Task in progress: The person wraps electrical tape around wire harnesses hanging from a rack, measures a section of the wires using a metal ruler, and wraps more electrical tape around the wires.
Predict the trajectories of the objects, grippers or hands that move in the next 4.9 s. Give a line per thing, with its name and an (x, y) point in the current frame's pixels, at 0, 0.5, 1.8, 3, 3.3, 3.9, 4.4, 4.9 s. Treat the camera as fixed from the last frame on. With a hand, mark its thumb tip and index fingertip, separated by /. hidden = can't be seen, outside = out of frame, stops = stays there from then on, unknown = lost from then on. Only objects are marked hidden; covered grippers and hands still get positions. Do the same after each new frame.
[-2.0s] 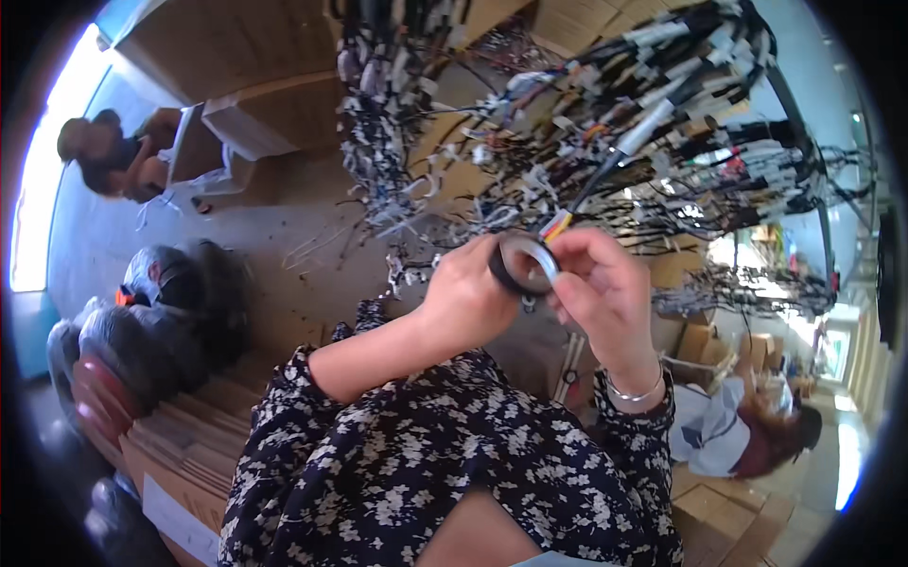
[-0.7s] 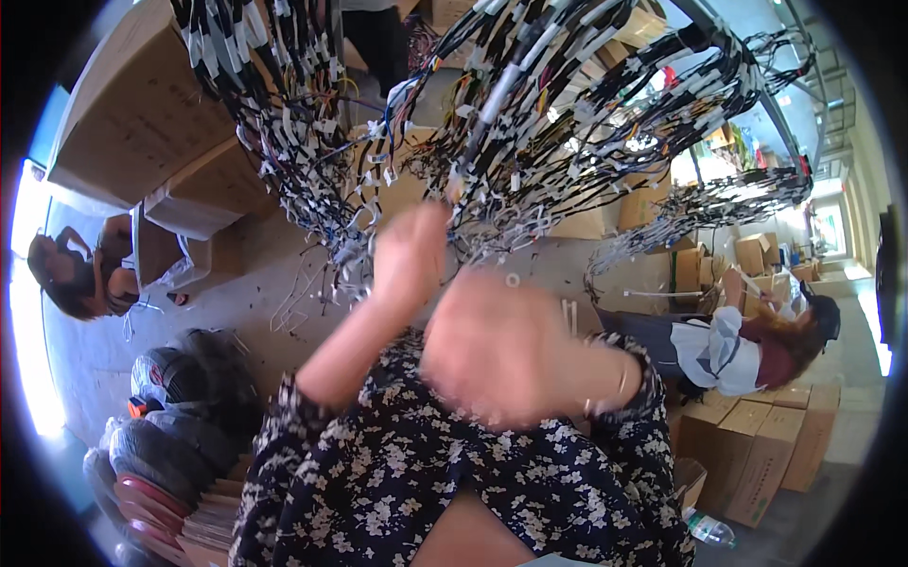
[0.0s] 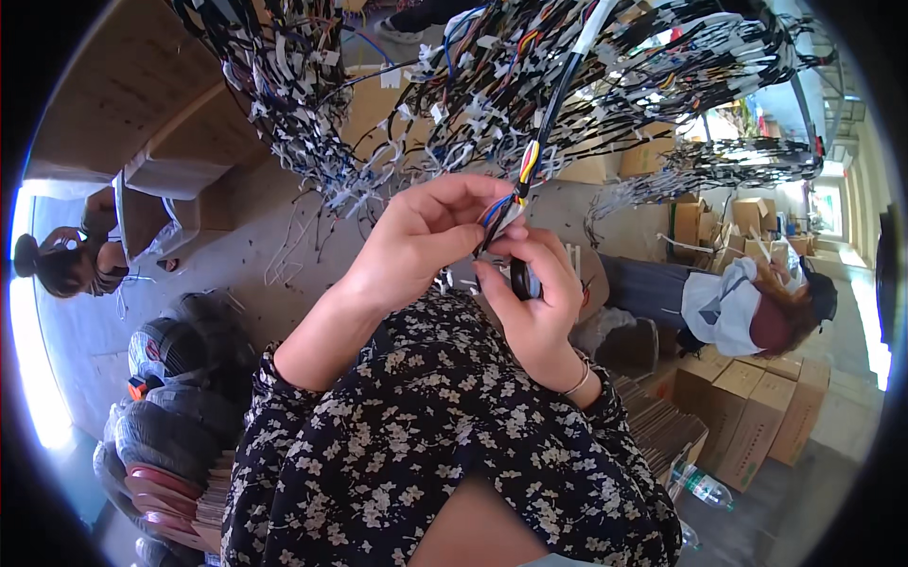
black electrical tape roll: (521, 278) (528, 268) (519, 250) (625, 207) (621, 218) (616, 228) (560, 224) (550, 228)
black wire harness with white labels: (553, 108) (569, 109) (460, 73) (444, 50) (447, 45) (440, 47) (474, 48) (464, 48)
left hand: (480, 234)/(507, 192) (496, 226)/(517, 192) (442, 188)/(459, 168) (447, 175)/(456, 155) (449, 175)/(461, 155) (447, 168)/(458, 155) (511, 225)/(519, 177) (500, 223)/(507, 191)
right hand: (483, 264)/(503, 242) (492, 251)/(510, 241) (493, 261)/(485, 248) (627, 188)/(622, 187) (620, 198)/(617, 205) (616, 204)/(609, 211) (541, 250)/(563, 193) (529, 261)/(546, 201)

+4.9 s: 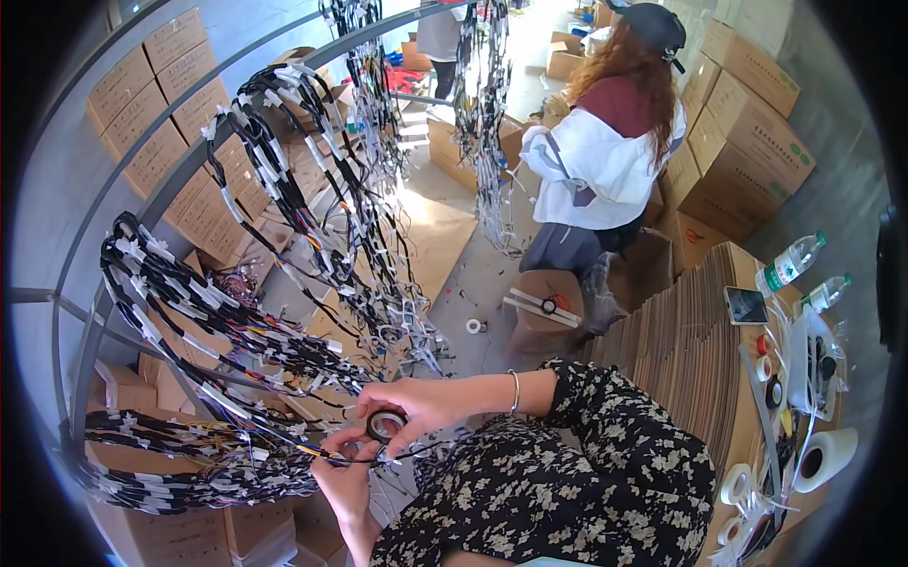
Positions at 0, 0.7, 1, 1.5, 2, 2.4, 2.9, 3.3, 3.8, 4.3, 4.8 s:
black electrical tape roll: (386, 425) (384, 433) (386, 436) (387, 440) (390, 436) (389, 435) (404, 463) (412, 438) (416, 423) (426, 432) (440, 437)
left hand: (376, 445)/(356, 429) (367, 449)/(358, 442) (366, 450)/(358, 445) (363, 451)/(355, 448) (364, 449)/(355, 447) (368, 454)/(359, 450) (350, 441)/(350, 449) (344, 442)/(337, 439) (335, 454)/(332, 439) (327, 451)/(319, 434) (325, 456)/(313, 438)
right hand: (396, 457)/(367, 416) (394, 464)/(369, 423) (396, 467)/(367, 428) (396, 466)/(369, 438) (402, 458)/(370, 434) (404, 455)/(371, 434) (416, 476)/(384, 470) (419, 434)/(394, 453) (419, 404)/(400, 441) (435, 424)/(403, 449) (454, 434)/(427, 458)

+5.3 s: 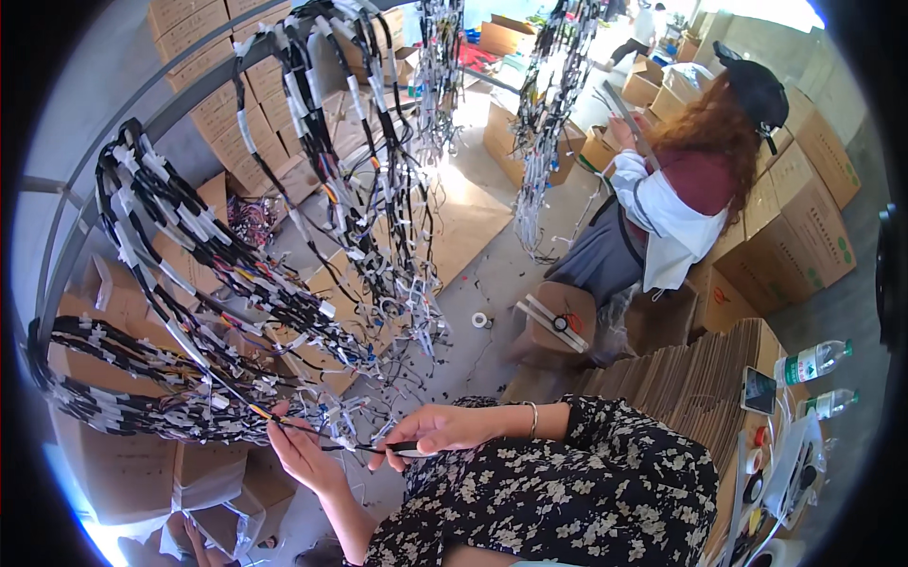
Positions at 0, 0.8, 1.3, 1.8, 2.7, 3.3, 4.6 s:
black electrical tape roll: (410, 448) (404, 446) (405, 445) (407, 438) (406, 423) (414, 403) (386, 440)
black wire harness with white labels: (218, 380) (220, 379) (221, 376) (222, 375) (227, 388) (225, 376) (245, 368)
left hand: (283, 426)/(280, 406) (281, 425)/(279, 405) (282, 421)/(284, 402) (284, 420)/(281, 406) (288, 426)/(284, 410) (283, 419)/(273, 402) (296, 428)/(305, 423)
right hand: (423, 453)/(382, 462) (414, 441)/(387, 465) (417, 436)/(389, 462) (416, 429)/(391, 457) (415, 409)/(396, 442) (425, 390)/(394, 424) (399, 458)/(369, 438)

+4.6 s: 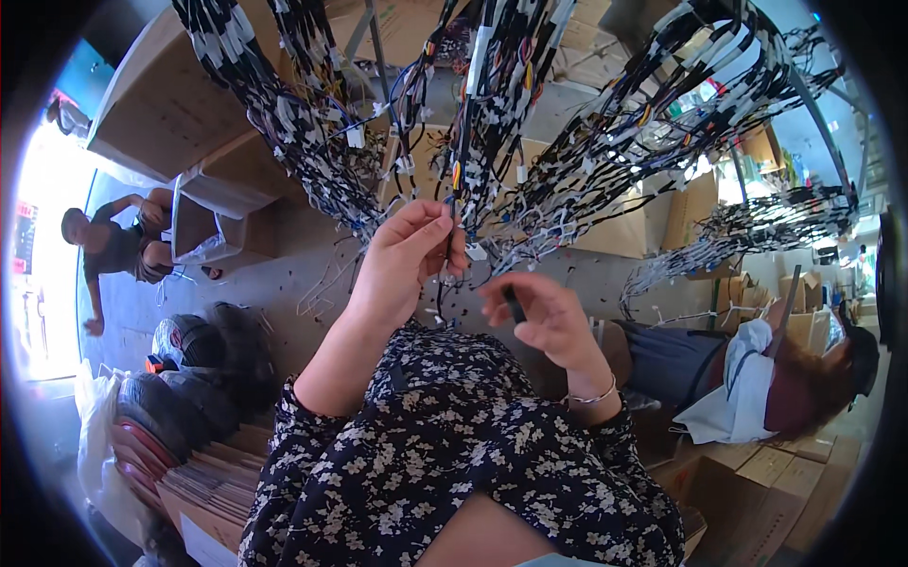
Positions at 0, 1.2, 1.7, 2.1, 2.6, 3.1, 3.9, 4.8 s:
black electrical tape roll: (514, 305) (499, 255) (457, 244) (472, 234) (500, 234) (526, 234) (526, 235) (520, 272)
black wire harness with white labels: (465, 125) (488, 133) (441, 119) (468, 109) (488, 105) (509, 101) (496, 104) (503, 143)
left hand: (443, 214)/(456, 219) (450, 276)/(448, 258) (435, 252)/(424, 207) (446, 224)/(437, 213) (487, 254)/(484, 244) (494, 232)/(486, 228) (485, 223)/(480, 229) (483, 224)/(478, 202)
right hand: (514, 330)/(492, 288) (568, 266)/(471, 220) (447, 286)/(444, 217) (458, 275)/(457, 210) (508, 301)/(495, 232) (540, 257)/(503, 201) (539, 254)/(501, 195) (529, 291)/(489, 248)

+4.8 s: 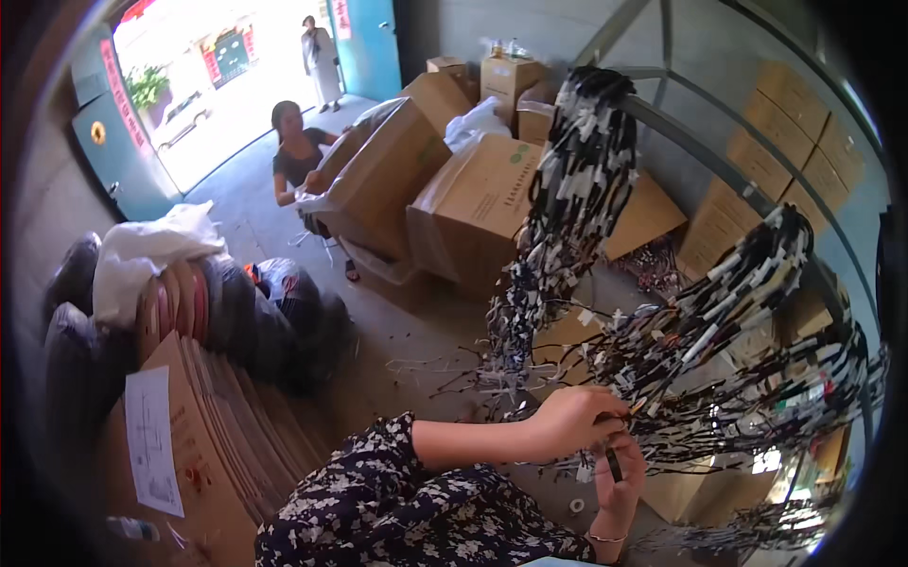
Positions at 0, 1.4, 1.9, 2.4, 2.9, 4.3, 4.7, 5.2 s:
black electrical tape roll: (613, 465) (601, 452) (622, 426) (611, 409) (615, 413) (622, 413) (635, 430) (646, 415)
black wire harness with white labels: (658, 380) (632, 319) (652, 339) (655, 354) (657, 354) (648, 332) (662, 349) (668, 353)
left hand: (614, 423)/(619, 407) (597, 375)/(598, 369) (598, 369)/(602, 371) (599, 388)/(604, 394) (611, 383)/(609, 396) (605, 370)/(603, 374) (614, 404)/(612, 402) (618, 425)/(609, 421)
right hand: (612, 478)/(603, 440) (588, 464)/(598, 434) (618, 437)/(631, 419) (611, 419)/(627, 413) (607, 415)/(628, 404) (619, 415)/(620, 409) (643, 423)/(616, 433) (658, 426)/(622, 451)

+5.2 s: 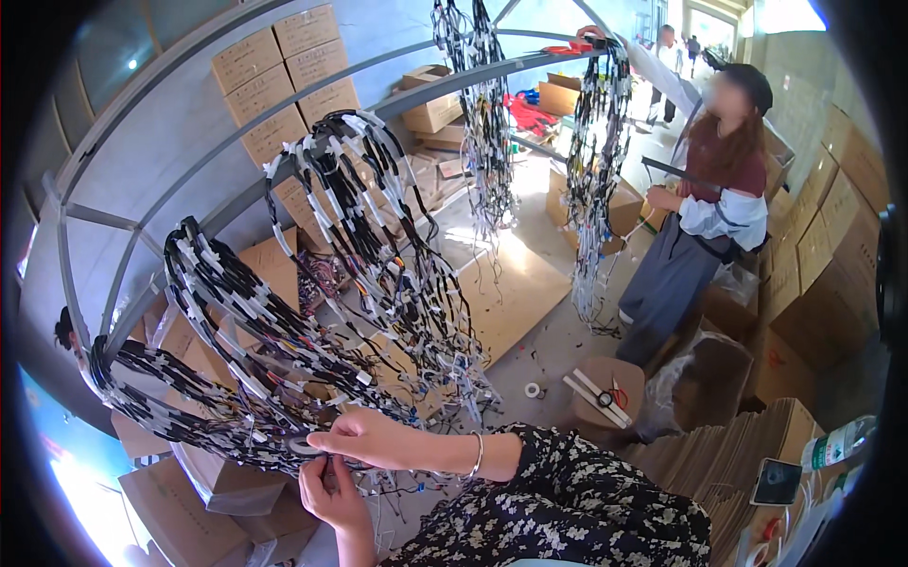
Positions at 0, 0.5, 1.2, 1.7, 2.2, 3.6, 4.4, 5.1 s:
black electrical tape roll: (308, 445) hidden hidden hidden hidden (344, 447) (363, 430) hidden
black wire harness with white labels: (263, 408) (258, 416) (259, 416) (265, 415) (272, 417) (291, 389) (301, 387) (308, 374)
left hand: (332, 456)/(326, 463) (290, 459)/(304, 471) (289, 449)/(289, 461) (301, 453)/(305, 462) (313, 454)/(312, 461) (317, 436)/(327, 434) (333, 431)/(339, 422) (350, 421)/(348, 419)
right hand: (314, 441)/(354, 460) (475, 194)/(482, 184) (454, 329)/(465, 304) (327, 477)/(299, 433) (328, 466)/(307, 442) (342, 435)/(343, 420) (340, 414)/(347, 422) (351, 412)/(367, 412)

